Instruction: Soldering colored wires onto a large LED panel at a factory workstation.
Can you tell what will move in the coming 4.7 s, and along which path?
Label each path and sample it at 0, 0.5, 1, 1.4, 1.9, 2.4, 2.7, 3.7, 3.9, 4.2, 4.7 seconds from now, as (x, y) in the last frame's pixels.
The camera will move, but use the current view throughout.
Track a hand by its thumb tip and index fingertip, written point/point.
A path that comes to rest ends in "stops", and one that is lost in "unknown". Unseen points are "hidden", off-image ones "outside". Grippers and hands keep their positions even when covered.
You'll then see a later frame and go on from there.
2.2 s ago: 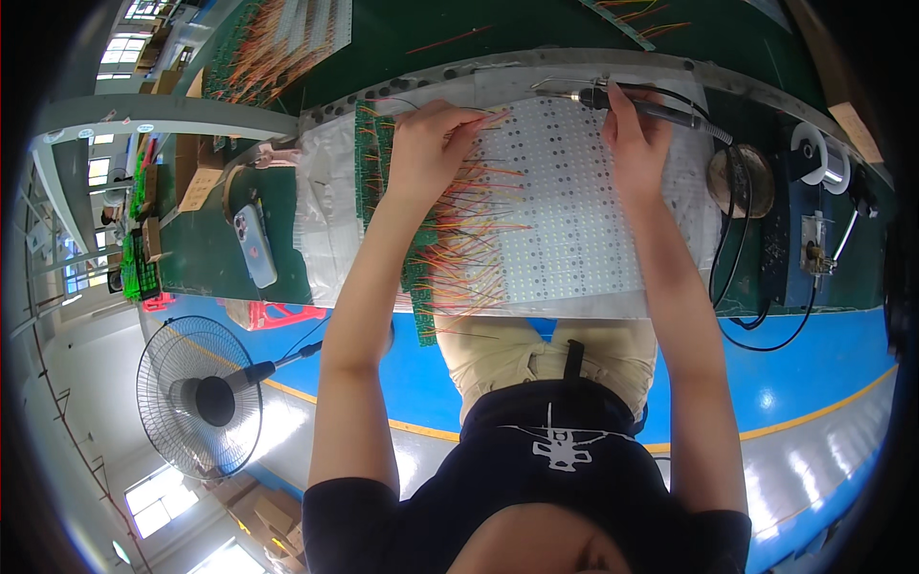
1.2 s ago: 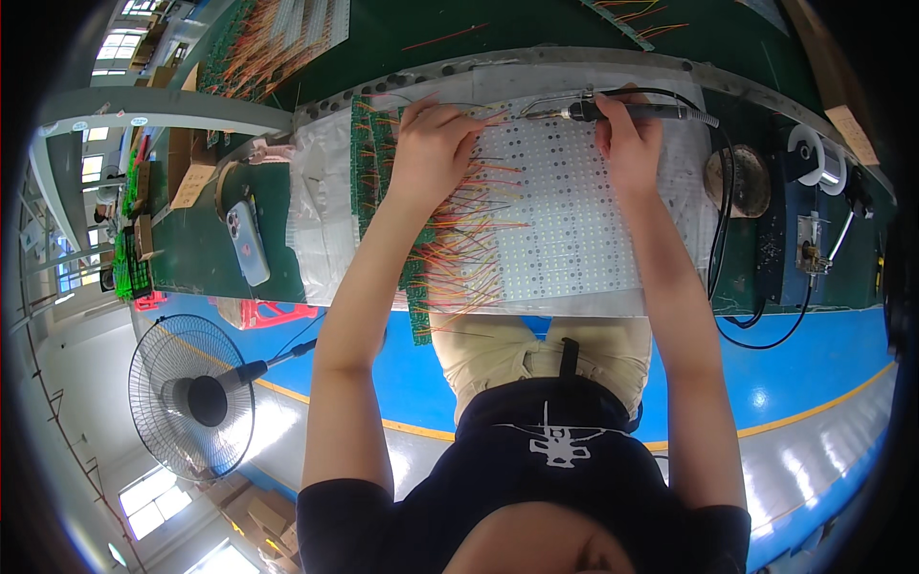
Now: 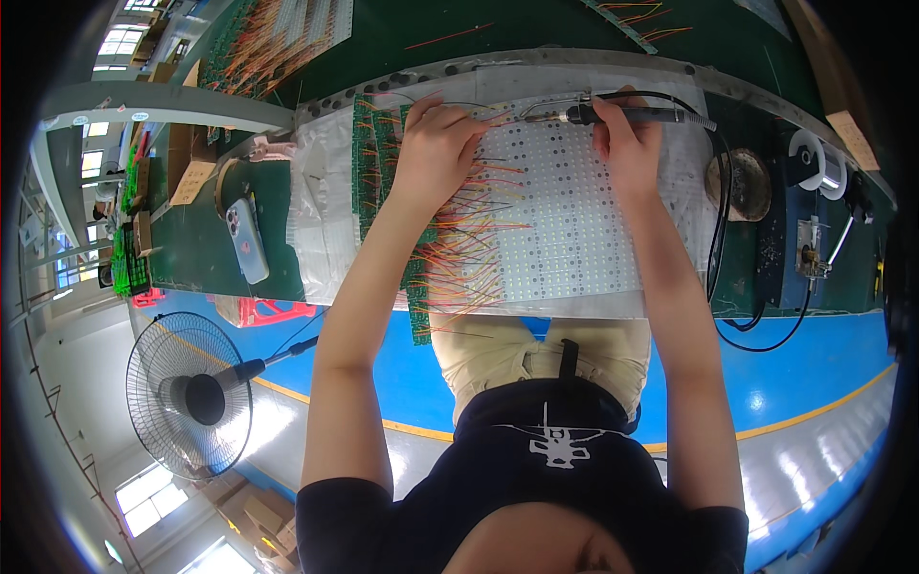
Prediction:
right hand: (597, 100)/(604, 112) (592, 106)/(602, 113) (608, 98)/(614, 106) (599, 103)/(607, 113) (595, 105)/(603, 113) (602, 101)/(609, 111) (597, 104)/(605, 113) (620, 99)/(624, 108) (619, 105)/(623, 116) (623, 110)/(627, 120) (617, 114)/(619, 121)

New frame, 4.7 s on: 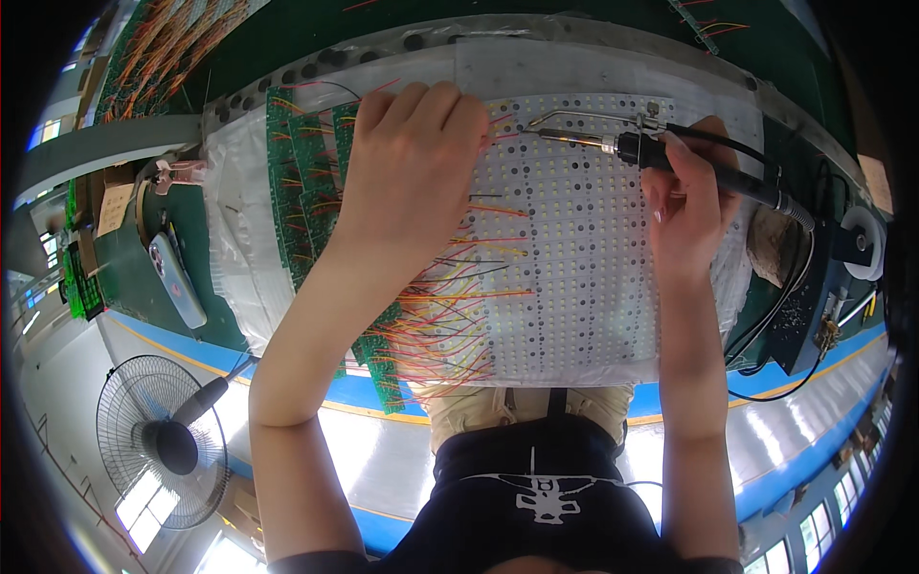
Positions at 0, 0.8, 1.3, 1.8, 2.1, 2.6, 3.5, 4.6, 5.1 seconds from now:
soldering iron with solder feed tube: (663, 155) (664, 154) (664, 155) (668, 155) (667, 155) (678, 142) (671, 130) stops
thin orange-red lead wire: (497, 138) (493, 139) (492, 139) (493, 138) (492, 138) (473, 143) (473, 143) hidden hidden
thin red lead wire: hidden hidden hidden hidden hidden hidden hidden (467, 216) (494, 205)
left hand: (467, 137)/(472, 133) (469, 138)/(469, 134) (470, 138)/(471, 134) (470, 139)/(469, 136) (471, 139)/(469, 136) (415, 140)/(407, 131) (363, 212)/(360, 190) (451, 219)/(454, 206) (478, 217)/(475, 206)
right hand: (675, 142)/(675, 152) (675, 142)/(674, 152) (674, 141)/(675, 150) (675, 141)/(674, 151) (677, 141)/(677, 152) (681, 130)/(685, 138) (674, 112)/(671, 118) (669, 111)/(672, 128) (671, 112)/(672, 126)

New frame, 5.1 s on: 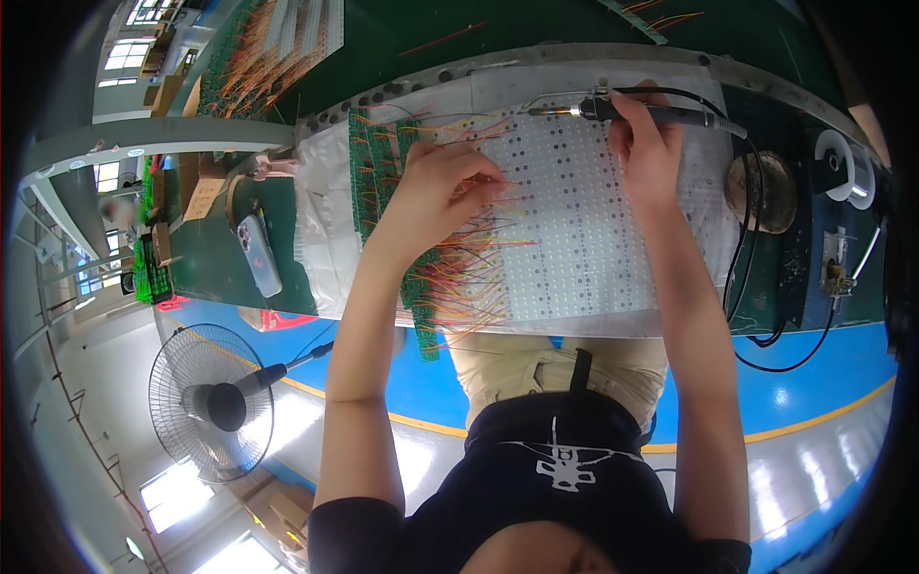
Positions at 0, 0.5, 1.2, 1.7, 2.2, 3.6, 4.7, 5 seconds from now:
thin red lead wire: (503, 182) (499, 178) (491, 158) (494, 138) stops
left hand: (492, 191)/(490, 183) (490, 186)/(489, 179) (474, 169)/(476, 158) (488, 152)/(480, 146) (486, 152)/(481, 144) (488, 152)/(483, 144) (480, 169)/(503, 135) (473, 163)/(495, 133)

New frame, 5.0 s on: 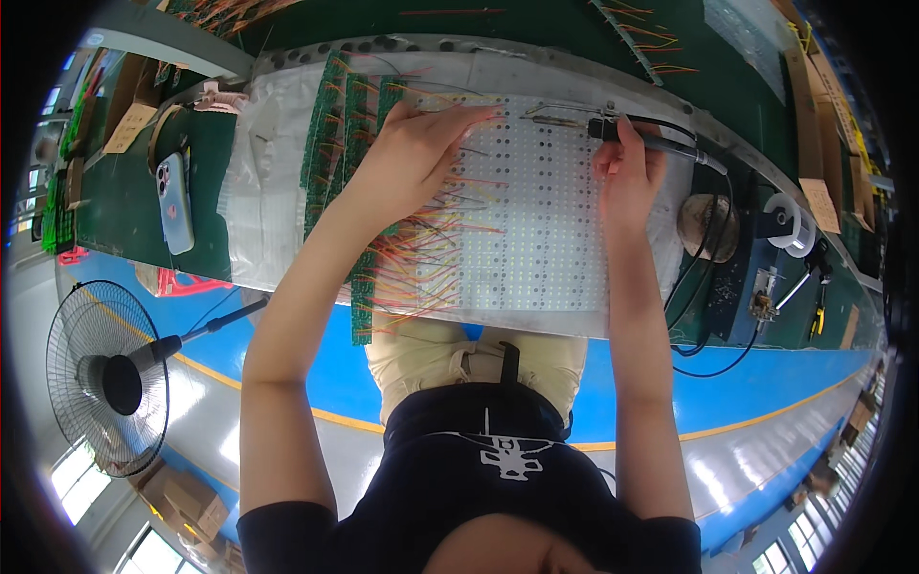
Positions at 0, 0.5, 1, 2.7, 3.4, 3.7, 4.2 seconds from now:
left hand: (457, 139)/(491, 115) (466, 136)/(466, 133) (468, 136)/(466, 134) unknown
right hand: (625, 122)/(622, 130) (619, 124)/(619, 132) (610, 126)/(610, 131) (602, 128)/(606, 132) (619, 127)/(624, 135) stops

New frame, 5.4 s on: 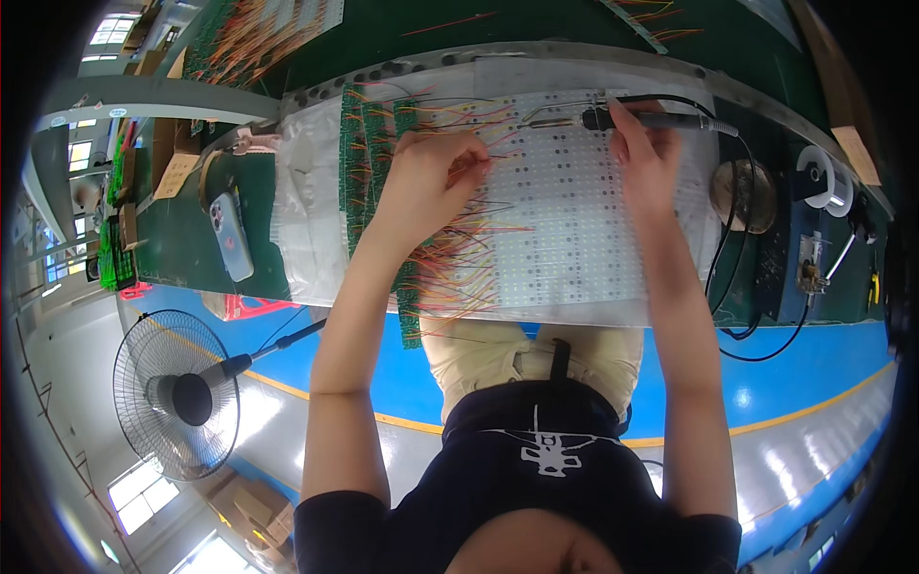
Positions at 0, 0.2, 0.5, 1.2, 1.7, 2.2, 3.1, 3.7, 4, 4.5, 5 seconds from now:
thin red lead wire: (494, 158) (495, 144) (494, 131) (502, 138) (502, 138) (503, 137) (501, 141) (501, 141) (501, 141) (500, 142) hidden
left hand: (480, 168)/(476, 163) (479, 157)/(476, 149) (485, 145)/(477, 142) (491, 146)/(484, 139) (493, 146)/(485, 141) (491, 145)/(486, 139) (488, 156)/(495, 148) stops

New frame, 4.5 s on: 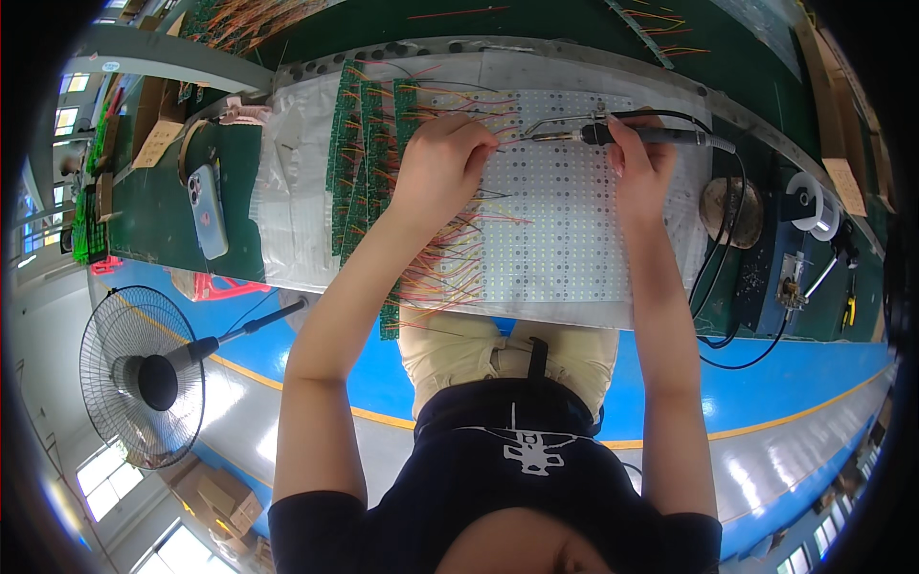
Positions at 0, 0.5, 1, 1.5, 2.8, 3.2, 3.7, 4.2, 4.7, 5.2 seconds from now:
thin orange-yellow lead wire: hidden hidden hidden hidden hidden hidden (501, 175) (501, 170) (498, 145) (504, 144)
right hand: (612, 123)/(616, 126) (613, 122)/(619, 125) (634, 115)/(639, 123) (630, 111)/(635, 121) unknown

